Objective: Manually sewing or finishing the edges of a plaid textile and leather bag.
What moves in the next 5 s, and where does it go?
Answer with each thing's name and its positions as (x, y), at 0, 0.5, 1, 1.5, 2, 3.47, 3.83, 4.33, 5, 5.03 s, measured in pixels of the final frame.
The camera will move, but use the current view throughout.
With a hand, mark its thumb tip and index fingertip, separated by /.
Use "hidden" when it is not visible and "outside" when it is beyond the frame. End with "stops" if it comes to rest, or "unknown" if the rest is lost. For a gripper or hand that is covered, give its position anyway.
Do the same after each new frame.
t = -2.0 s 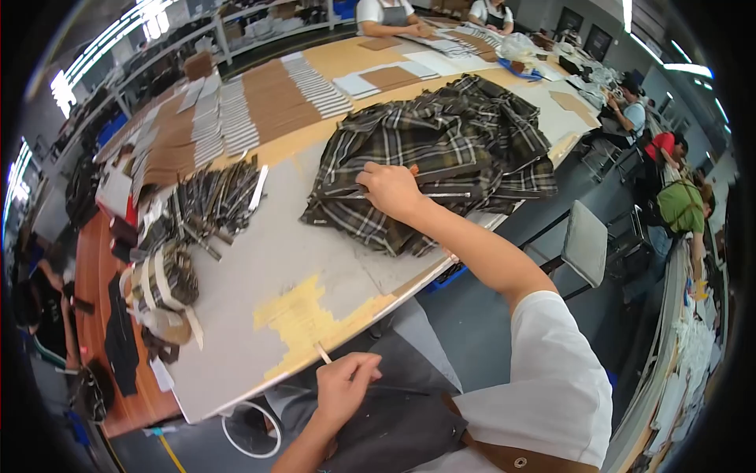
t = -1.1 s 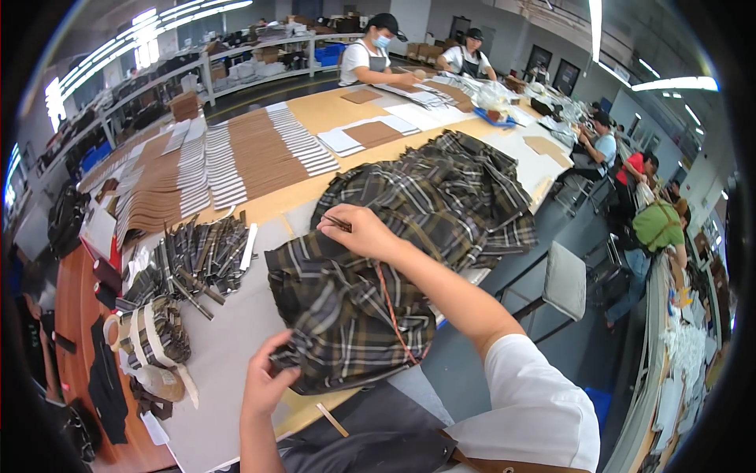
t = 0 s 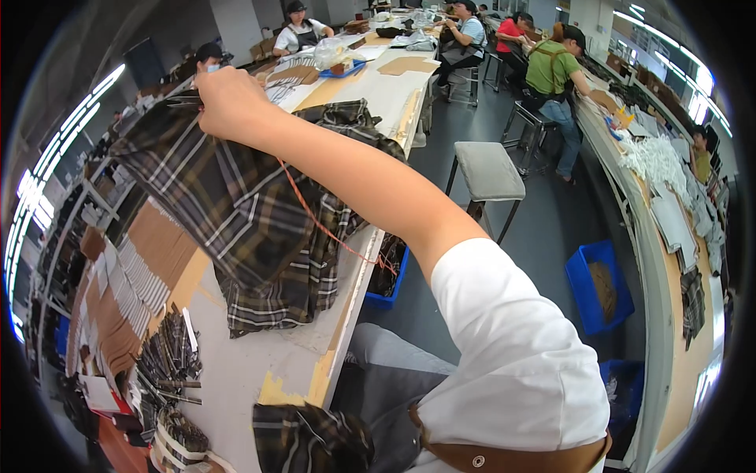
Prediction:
plaid zippered bag: (310, 440) (347, 464) (380, 441) (362, 451) (350, 450) (427, 436) (398, 448) (390, 461) (374, 456) (372, 455)
plaid zippered bag: (230, 195) (285, 226) stops
thread snips with orange cord: (189, 102) (271, 418) (380, 411) (361, 421) (344, 422) (446, 386) (405, 417) (369, 439) (373, 448) (371, 446)
left hand: outside outside (347, 459)/(298, 443) (351, 452)/(316, 447) (347, 451)/(325, 452) (403, 453)/(379, 427) (382, 467)/(356, 447) (350, 468)/(342, 462) (372, 444)/(351, 448) (369, 445)/(349, 449)
right hand: (207, 115)/(206, 99) (288, 460)/(271, 431) (375, 430)/(359, 421) (360, 436)/(349, 436) (340, 435)/(331, 435) (425, 398)/(400, 385) (384, 434)/(376, 435) (364, 456)/(357, 449) (360, 455)/(355, 456) (361, 454)/(356, 456)

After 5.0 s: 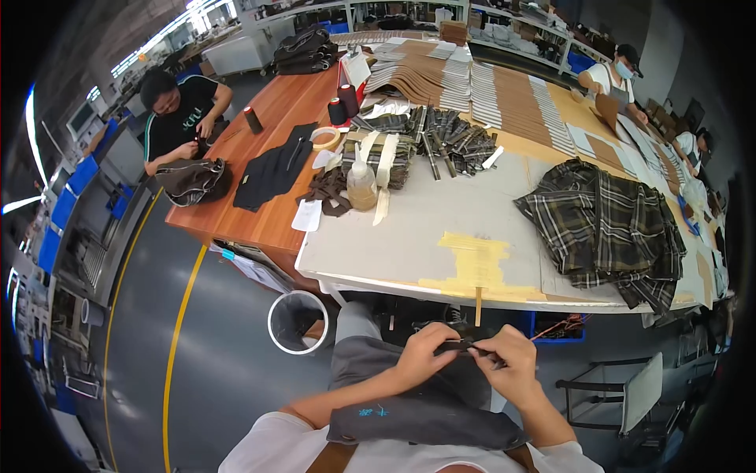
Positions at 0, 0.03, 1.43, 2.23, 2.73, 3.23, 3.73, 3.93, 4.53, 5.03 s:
plaid zippered bag: (463, 361) (462, 359) (447, 358) (455, 348) (455, 348) (456, 344) (464, 338) (466, 342) (470, 351) (472, 348)
thread snips with orange cord: (494, 358) (493, 356) (513, 357) (497, 350) (501, 347) (497, 342) (497, 339) (498, 350) (500, 331) (498, 326)
left hand: (463, 355)/(456, 336) (459, 352)/(452, 335) (484, 364)/(495, 358) (463, 344)/(469, 347) (463, 337)/(471, 341) (463, 325)/(469, 328) (466, 311)/(472, 314) (470, 315)/(475, 316) (466, 314)/(462, 317) (466, 323)/(467, 323)
right hand: (476, 348)/(482, 344) (474, 349)/(480, 345) (500, 359)/(498, 350) (481, 346)/(485, 345) (483, 342)/(487, 348) (480, 338)/(484, 344) (482, 334)/(489, 333) (483, 339)/(486, 338) (476, 328)/(478, 327) (475, 324)/(475, 320)

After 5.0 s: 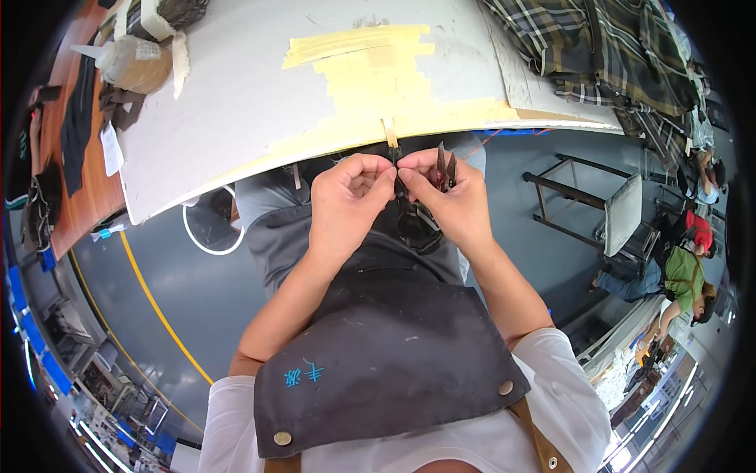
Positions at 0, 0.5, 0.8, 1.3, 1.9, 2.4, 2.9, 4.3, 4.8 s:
plaid zippered bag: (411, 213) (412, 214) (413, 215) (415, 213) (412, 217) (403, 202) (406, 209) (408, 208) (393, 246)
thread snips with orange cord: (445, 169) (443, 166) (445, 167) (443, 155) (430, 167) (440, 160) (442, 168) (452, 216) (450, 308)
left hand: (390, 173)/(392, 170) (390, 171)/(394, 170) (391, 172)/(391, 170) (395, 170)/(391, 174) (394, 173)/(391, 172) (391, 170)/(374, 141) (399, 168)/(412, 152) (389, 187)/(390, 180) (379, 276)/(357, 271)
right hand: (405, 173)/(403, 165) (407, 172)/(406, 166) (409, 172)/(408, 170) (411, 171)/(409, 167) (405, 154)/(412, 145) (409, 156)/(411, 149) (411, 160)/(414, 146) (414, 218)/(426, 199) (417, 287)/(419, 278)

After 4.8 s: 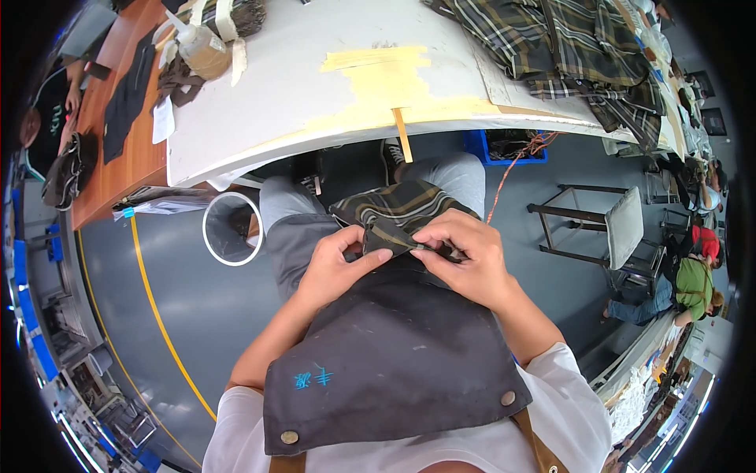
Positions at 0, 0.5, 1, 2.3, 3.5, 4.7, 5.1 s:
plaid zippered bag: (399, 216) (402, 209) (411, 227) (414, 226) (386, 308) (396, 230) (393, 221)
thread snips with orange cord: (451, 248) (464, 234) (465, 163) (472, 74) stops
left hand: (387, 252)/(367, 250) (376, 237)/(376, 231) (343, 241)/(386, 213) (380, 255)/(402, 206) (302, 367)/(318, 257) (392, 184)/(406, 185) (393, 178)/(405, 181)
right hand: (421, 250)/(423, 234) (428, 241)/(431, 222) (436, 174)/(443, 153) (384, 260)/(372, 226) (434, 370)/(392, 284) (419, 188)/(421, 191) (422, 186)/(424, 190)

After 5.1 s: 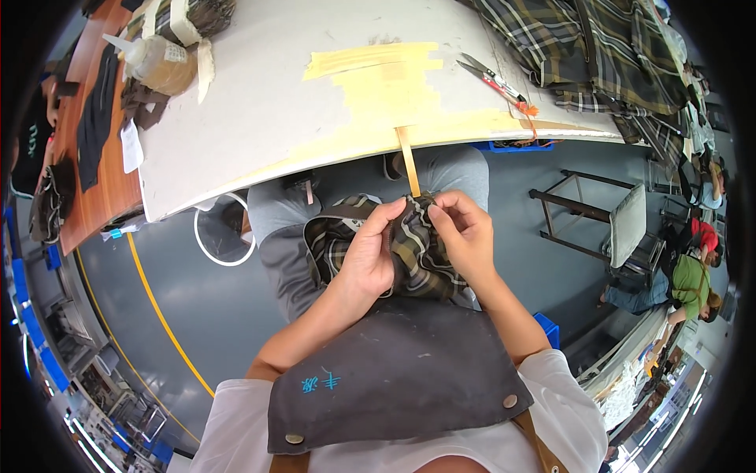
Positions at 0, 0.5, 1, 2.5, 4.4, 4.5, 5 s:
plaid zippered bag: (396, 248) (394, 246) (393, 244) (398, 242) (395, 236) stops
left hand: (395, 199)/(409, 200) (395, 197)/(409, 198) (393, 185)/(404, 188) (408, 187)/(406, 176) (402, 168)/(398, 171) (400, 165)/(395, 165) (400, 159)/(402, 165)
right hand: (428, 209)/(430, 212) (434, 192)/(433, 194) (431, 182)/(430, 185) (421, 174)/(419, 176) (414, 160)/(413, 160) (413, 160)/(412, 160) (504, 99)/(504, 80)

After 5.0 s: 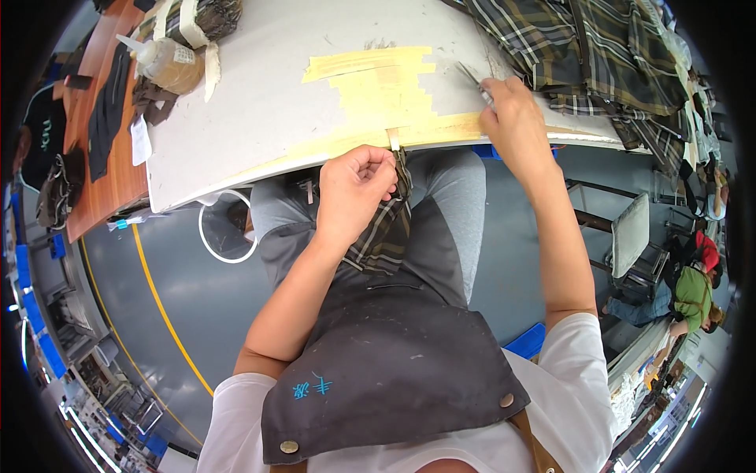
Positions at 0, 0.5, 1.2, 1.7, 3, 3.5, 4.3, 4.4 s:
plaid zippered bag: (384, 231) (382, 233) (383, 233) (383, 233) (392, 221) (395, 223) (382, 309) (377, 327)
thread snips with orange cord: (482, 90) (433, 211) (430, 195) (467, 129) (474, 91) stops
left hand: (391, 160)/(394, 166) (391, 161)/(396, 166) (396, 166)/(398, 169) (394, 165)/(398, 169) (385, 167)/(388, 181) (387, 167)/(388, 180) (365, 302)/(375, 275) (359, 308)/(368, 291)
right hand: (496, 103)/(496, 84) (433, 184)/(419, 219) (429, 168)/(416, 202) (463, 112)/(441, 136) (406, 165)/(410, 166) (400, 166)/(408, 162) (422, 310)/(421, 299) (403, 334)/(400, 330)

